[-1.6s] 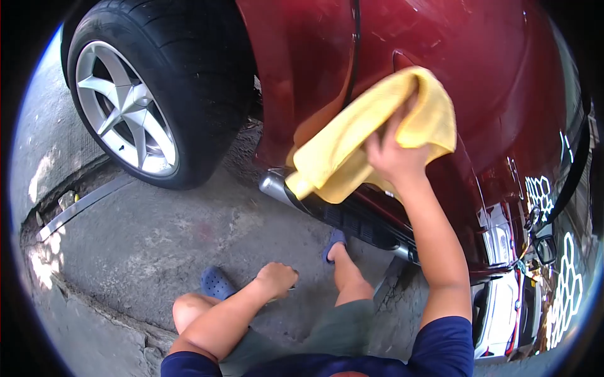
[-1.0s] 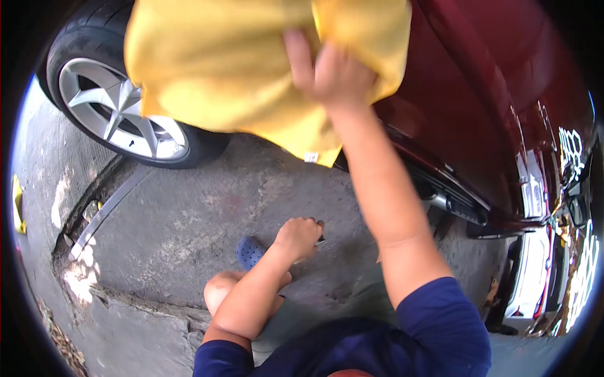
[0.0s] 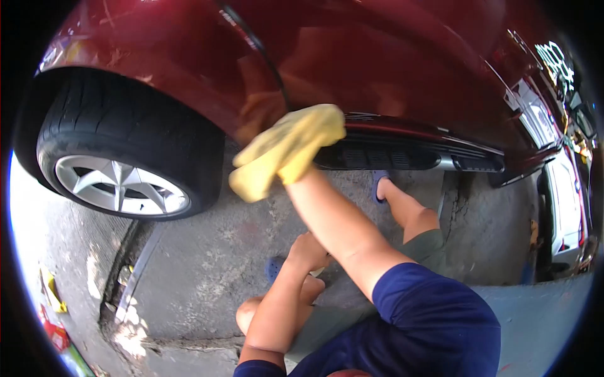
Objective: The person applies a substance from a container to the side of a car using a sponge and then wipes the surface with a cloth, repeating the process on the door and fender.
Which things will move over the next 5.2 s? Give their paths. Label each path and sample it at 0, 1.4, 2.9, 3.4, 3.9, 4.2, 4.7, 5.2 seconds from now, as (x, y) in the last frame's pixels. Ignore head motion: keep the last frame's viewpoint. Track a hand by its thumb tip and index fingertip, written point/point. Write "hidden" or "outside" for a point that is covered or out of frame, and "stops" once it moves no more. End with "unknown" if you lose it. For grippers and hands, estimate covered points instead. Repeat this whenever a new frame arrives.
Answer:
yellow microfiber cloth: (288, 146) (430, 135) (276, 83) (454, 132) (301, 97) (345, 128) (339, 134) outside
small dark-labeled bottle: (320, 267) (331, 245) (332, 235) (335, 241) (337, 238) (337, 238) (343, 252) (337, 248)
left hand: (329, 256)/(326, 242) (328, 251)/(327, 235) (333, 242)/(332, 223) (332, 250)/(333, 230) (334, 250)/(334, 229) (331, 247)/(331, 228) (334, 257)/(336, 246) (335, 254)/(335, 241)
right hand: (264, 117)/(277, 95) (394, 120)/(406, 112) (239, 97)/(217, 60) (452, 119)/(469, 111) (279, 106)/(287, 76) (352, 117)/(357, 94) (313, 105)/(324, 85) unknown

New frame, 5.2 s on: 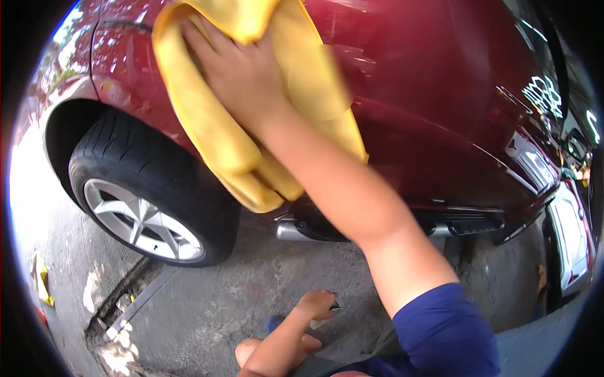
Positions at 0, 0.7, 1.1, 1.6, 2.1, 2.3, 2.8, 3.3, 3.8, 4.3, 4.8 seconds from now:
yellow microfiber cloth: (255, 104) (355, 4) (162, 45) (208, 59) (229, 52) outside outside outside outside outside outside
small dark-labeled bottle: (333, 307) (326, 304) (311, 299) (323, 298) (320, 303) (315, 301) (319, 293) (311, 292) stops
left hand: (331, 312)/(331, 301) (324, 310)/(325, 297) (310, 305)/(310, 293) (322, 303)/(321, 290) (319, 309)/(318, 297) (314, 308)/(313, 296) (316, 299)/(315, 289) (311, 297)/(308, 286) (310, 304)/(310, 290) unknown
right hand: (192, 74)/(192, 31) outside unknown

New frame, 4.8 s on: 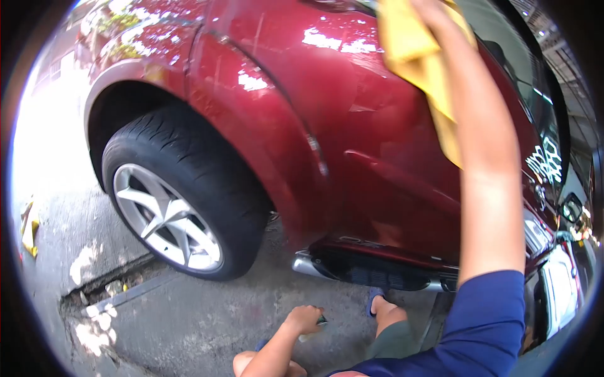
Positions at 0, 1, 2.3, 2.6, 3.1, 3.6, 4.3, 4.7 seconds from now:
yellow microfiber cloth: (425, 61) (510, 211) (474, 249) (482, 196) (256, 84) (272, 150) (238, 108) (294, 104)
small dark-labeled bottle: (320, 320) (327, 326) (334, 327) (316, 328) (302, 320) (301, 314) (314, 311) (307, 312)
left hand: (320, 327)/(320, 316) (332, 330)/(331, 317) (333, 334)/(336, 316) (316, 334)/(318, 319) (301, 326)/(300, 313) (298, 322)/(299, 311) (312, 315)/(310, 305) (306, 318)/(305, 307)
right hand: outside (535, 166)/(539, 161) (476, 241)/(484, 236) (486, 171)/(496, 162) (217, 26)/outside (234, 119)/(224, 70) (190, 65)/(191, 22) (272, 38)/outside

